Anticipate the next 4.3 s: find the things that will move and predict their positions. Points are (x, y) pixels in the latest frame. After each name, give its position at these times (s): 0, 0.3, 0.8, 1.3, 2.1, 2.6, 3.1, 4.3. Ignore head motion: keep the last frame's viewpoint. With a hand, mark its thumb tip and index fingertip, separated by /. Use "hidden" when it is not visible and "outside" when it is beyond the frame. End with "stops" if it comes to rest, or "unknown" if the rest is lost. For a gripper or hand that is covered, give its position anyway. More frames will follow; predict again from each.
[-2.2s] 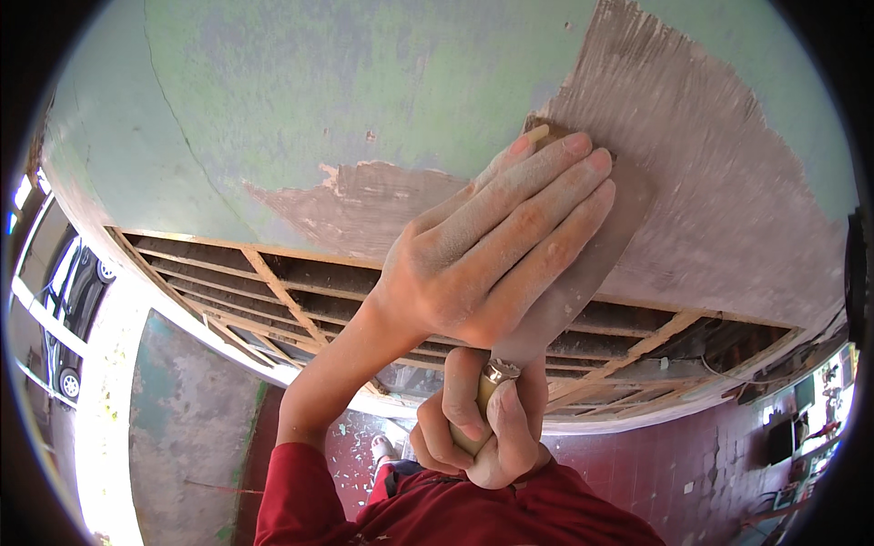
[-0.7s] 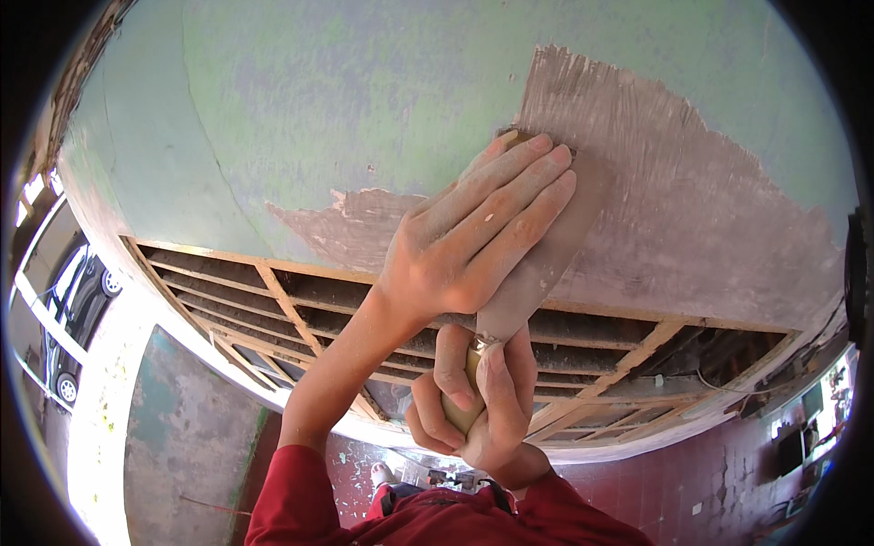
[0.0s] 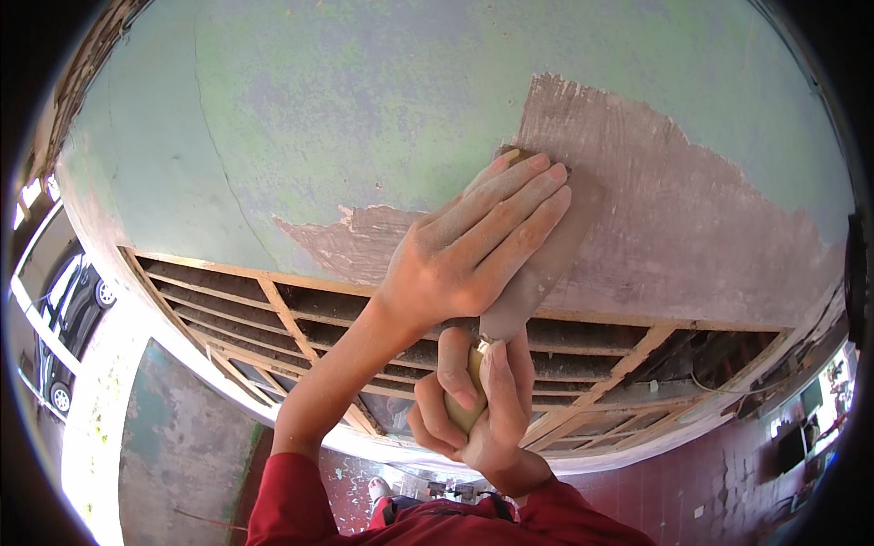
metal paint scraper with pale wooden handle: (519, 300) (521, 299) (523, 311) (537, 285) (533, 297) (532, 275) (531, 284) (543, 259)
left hand: (525, 229)/(552, 189) (527, 225)/(556, 185) (529, 235)/(557, 195) (538, 215)/(568, 172) (533, 216)/(563, 178) (543, 199)/(573, 159) (543, 200)/(571, 159) (551, 184)/(583, 146)
right hand: (506, 339)/(471, 311) (512, 336)/(475, 303) (524, 337)/(484, 310) (535, 322)/(491, 287) (533, 317)/(491, 298) (534, 304)/(480, 273) (537, 300)/(486, 275) (553, 284)/(493, 288)

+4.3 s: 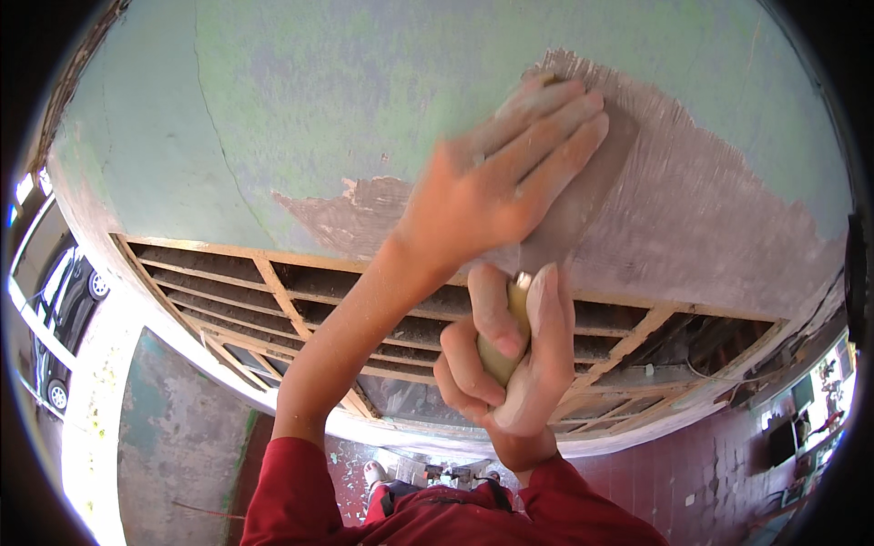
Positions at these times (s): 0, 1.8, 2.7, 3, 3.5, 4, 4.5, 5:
metal paint scraper with pale wooden handle: (554, 233) (542, 246) (524, 330) (530, 327) (541, 314) (531, 326) (529, 308) (534, 314)
left hand: (560, 161)/(595, 124) (543, 176)/(575, 127) (524, 260)/(543, 220) (518, 284)/(537, 236) (523, 265)/(545, 210) (518, 272)/(536, 223) (516, 248)/(533, 198) (516, 265)/(534, 216)
right hand: (564, 259)/(507, 260) (550, 279)/(493, 248) (478, 436)/(510, 342) (475, 433)/(494, 390) (478, 421)/(504, 338) (468, 425)/(507, 339) (461, 418)/(497, 319) (455, 428)/(501, 343)

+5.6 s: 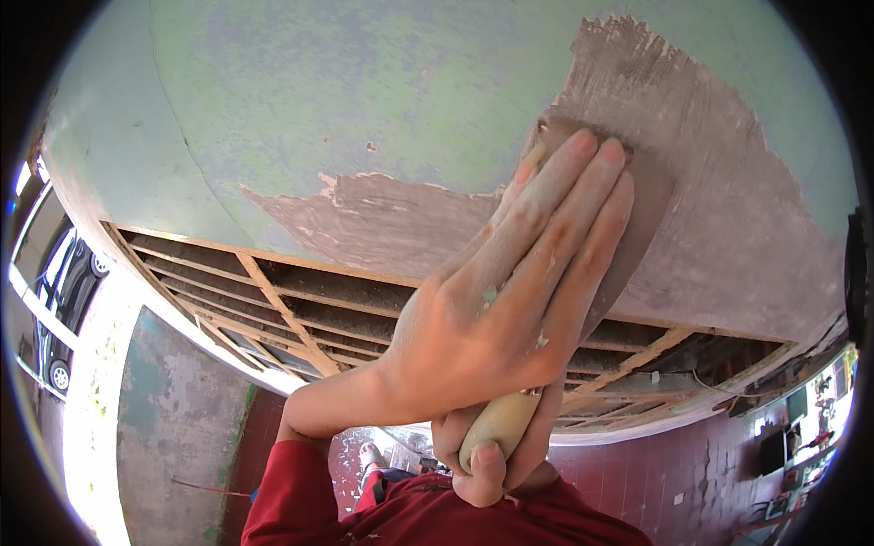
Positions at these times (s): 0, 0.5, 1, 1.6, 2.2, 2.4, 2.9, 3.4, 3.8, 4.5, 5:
metal paint scraper with pale wooden handle: (590, 315) (581, 325) (603, 297) (574, 336) (580, 334) (602, 306) (572, 328) (587, 311) (584, 297) (581, 295) (608, 266)
left hand: (567, 238)/(607, 186) (565, 251)/(603, 197) (575, 220)/(620, 160) (561, 245)/(612, 186) (560, 253)/(613, 197) (579, 226)/(636, 159) (566, 236)/(627, 178) (576, 217)/(640, 147) (573, 213)/(642, 149) (570, 220)/(640, 152) (577, 189)/(660, 111)
right hand: (455, 451)/(523, 351) (447, 436)/(535, 383) (472, 410)/(506, 443) (481, 442)/(547, 330) (477, 453)/(541, 337) (481, 438)/(545, 318) (481, 437)/(534, 327) (484, 439)/(543, 316) (486, 428)/(533, 311) (495, 413)/(554, 301) (521, 394)/(569, 278)

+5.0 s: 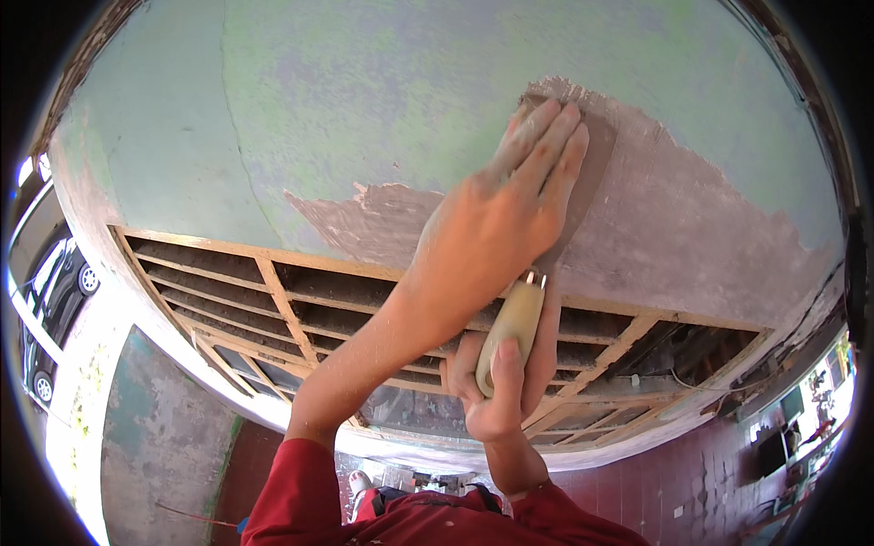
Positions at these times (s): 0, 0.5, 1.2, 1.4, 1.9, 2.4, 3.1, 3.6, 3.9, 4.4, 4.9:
metal paint scraper with pale wooden handle: (560, 242) (545, 264) (549, 259) (550, 247) (555, 224) (471, 360) (502, 328) (497, 331) (500, 332) (502, 330) (498, 337)
left hand: (534, 192)/(585, 132) (525, 211)/(573, 154) (531, 198)/(580, 143) (532, 189)/(582, 134) (532, 171)/(567, 116) (466, 332)/(478, 294) (508, 275)/(520, 229) (492, 276)/(512, 227) (502, 272)/(516, 224) (505, 273)/(523, 225) (498, 285)/(516, 240)
right hand: (506, 340)/(536, 262) (490, 355)/(524, 275) (491, 356)/(529, 272) (492, 349)/(528, 264) (500, 325)/(530, 242) (429, 437)/(451, 375) (437, 416)/(480, 335) (428, 433)/(458, 347) (430, 439)/(458, 353) (431, 432)/(459, 344) (424, 441)/(453, 354)

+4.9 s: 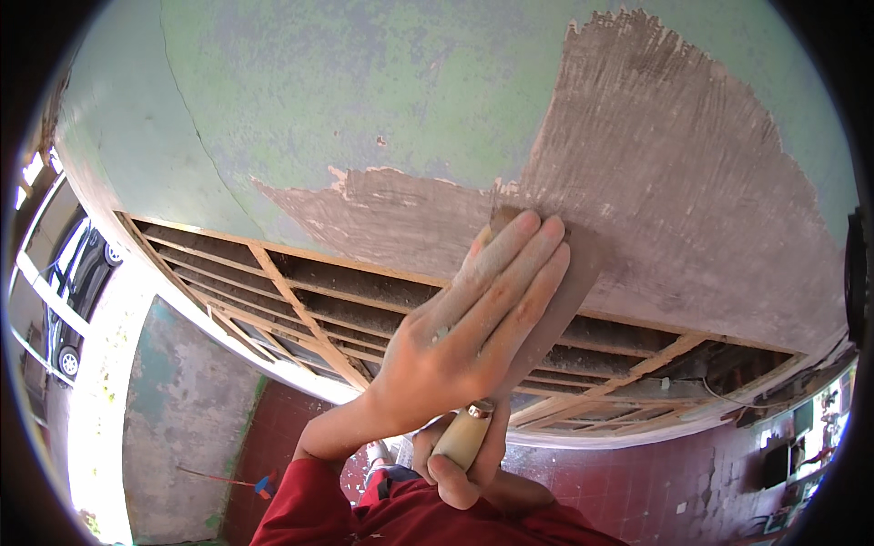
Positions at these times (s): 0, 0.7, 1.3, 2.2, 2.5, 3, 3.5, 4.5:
metal paint scraper with pale wooden handle: (520, 366) (519, 374) (522, 370) (532, 357) (529, 356) (527, 365) (530, 349) (536, 342)
left hand: (526, 300)/(556, 247) (522, 306)/(551, 255) (519, 304)/(553, 257) (537, 291)/(575, 236) (542, 280)/(582, 220) (532, 293)/(572, 239) (537, 267)/(580, 205) (548, 261)/(600, 196)
right hand: (423, 467)/(465, 373) (422, 467)/(455, 388) (424, 468)/(457, 403) (434, 461)/(468, 372) (426, 455)/(464, 358) (436, 458)/(480, 357) (426, 456)/(483, 343) (442, 444)/(494, 334)

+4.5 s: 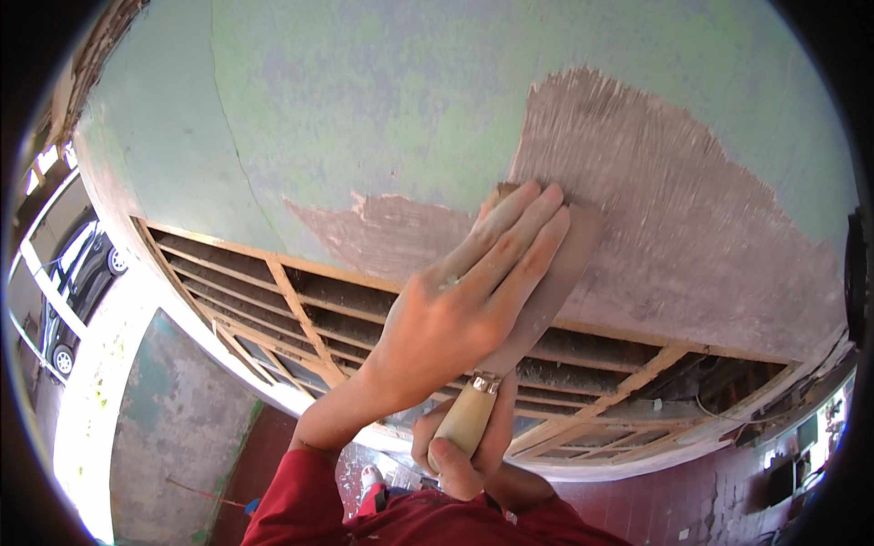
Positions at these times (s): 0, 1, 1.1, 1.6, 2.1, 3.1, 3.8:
metal paint scraper with pale wooden handle: (519, 340) (519, 334) (515, 340) (531, 327) (524, 325) (529, 324) (536, 275)
left hand: (528, 272)/(567, 215) (532, 258)/(566, 196) (527, 270)/(559, 216) (534, 256)/(573, 204) (537, 259)/(570, 206) (538, 242)/(582, 178) (542, 205)/(591, 141)
right hand: (437, 437)/(485, 338) (435, 428)/(491, 329) (438, 422)/(489, 335) (444, 427)/(506, 330) (437, 422)/(503, 334) (449, 412)/(511, 320) (454, 384)/(505, 283)

